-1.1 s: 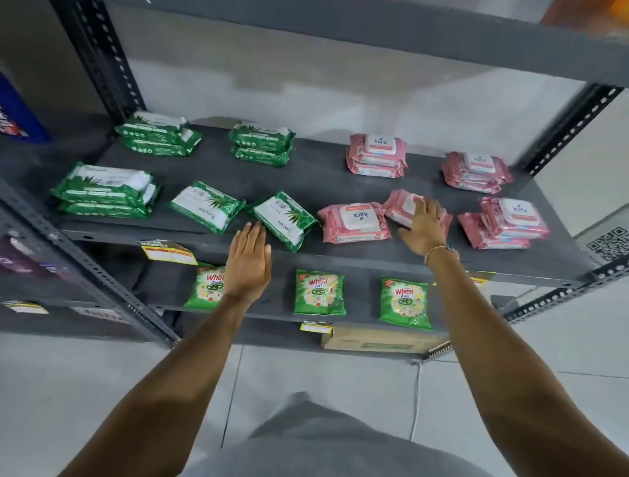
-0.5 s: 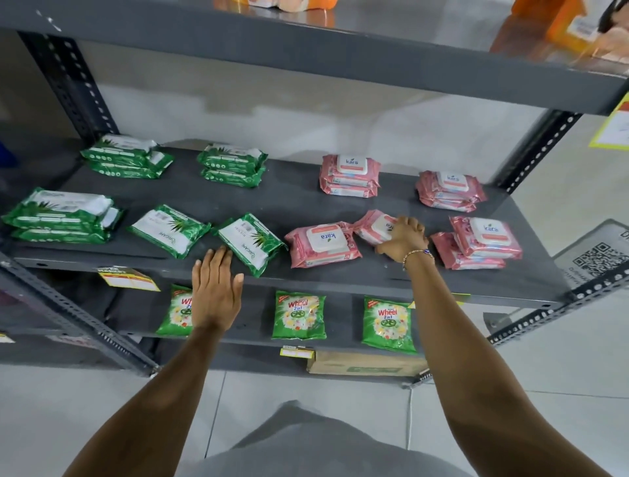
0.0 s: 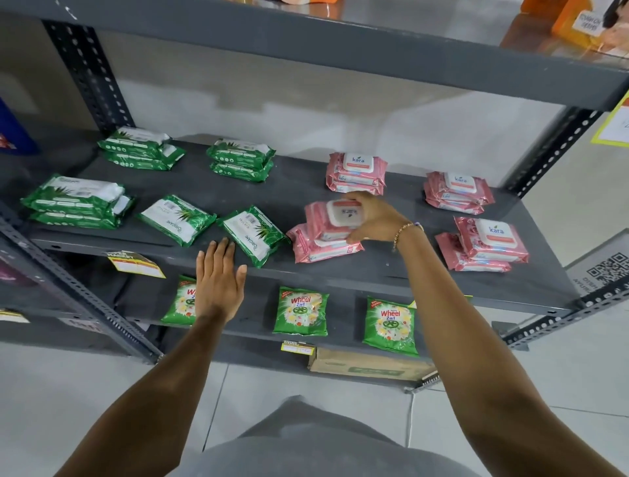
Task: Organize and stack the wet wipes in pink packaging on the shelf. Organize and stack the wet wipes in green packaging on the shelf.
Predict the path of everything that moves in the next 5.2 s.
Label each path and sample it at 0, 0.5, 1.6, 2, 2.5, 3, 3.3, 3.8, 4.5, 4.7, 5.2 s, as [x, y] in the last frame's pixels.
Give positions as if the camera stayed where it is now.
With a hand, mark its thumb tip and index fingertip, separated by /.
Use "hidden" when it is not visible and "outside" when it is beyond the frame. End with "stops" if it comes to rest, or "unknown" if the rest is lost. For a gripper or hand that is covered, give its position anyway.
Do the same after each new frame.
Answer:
pink wet wipes pack: [336, 218] [321, 225] [331, 228] [353, 232] [353, 230] [359, 232] stops
pink wet wipes pack: [322, 248] [322, 248] [336, 251] [341, 263] [357, 256] stops
green wet wipes pack: [254, 235] [254, 235] [254, 235] [254, 235] [254, 235] [254, 235] [254, 235] [248, 234] [223, 197] [162, 193] [161, 208]
left hand: [241, 263]/[228, 248] [241, 264]/[226, 249] [330, 238]/[325, 252] [340, 215]/[337, 233] [347, 223]/[324, 250] [348, 221]/[347, 238] [347, 214]/[326, 229] [130, 241]/[125, 228] [145, 258]/[151, 240] stops
right hand: [348, 244]/[344, 200] [339, 249]/[324, 210] [353, 198]/[356, 196] [350, 228]/[352, 246] [360, 214]/[363, 227] [374, 223]/[376, 246] [376, 217]/[382, 250] [240, 215]/[253, 213] [205, 210]/[242, 189] [149, 213]/[183, 184] [162, 185]/[187, 197]

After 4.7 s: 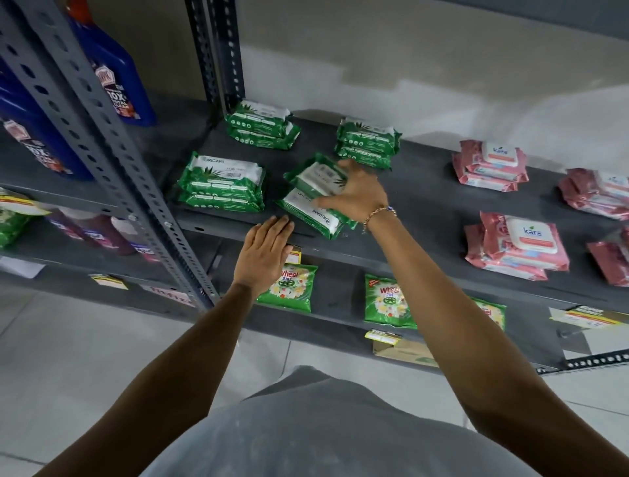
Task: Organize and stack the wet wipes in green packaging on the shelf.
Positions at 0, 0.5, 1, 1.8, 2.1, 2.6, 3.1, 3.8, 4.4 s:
green wet wipes pack: [322, 182] [314, 196] [325, 195] [345, 199] [363, 202] [351, 200] [351, 200] [351, 200] [373, 202]
green wet wipes pack: [311, 213] [311, 213] [333, 228] [348, 226] [359, 230] [351, 228] [351, 228] [351, 228] [367, 231]
left hand: [286, 245]/[286, 226] [286, 245]/[287, 224] [327, 197]/[300, 195] [333, 204]/[310, 209] [347, 200]/[329, 210] [252, 166]/[217, 183] [206, 182]/[182, 203] [305, 180]/[287, 185] [333, 195]/[315, 197]
right hand: [310, 203]/[334, 171] [318, 172]/[327, 184] [330, 200]/[339, 213] [359, 195]/[371, 209] [371, 203]/[387, 220] [355, 156]/[354, 154] [240, 181]/[255, 199] [351, 168]/[344, 172] [377, 201]/[387, 220]

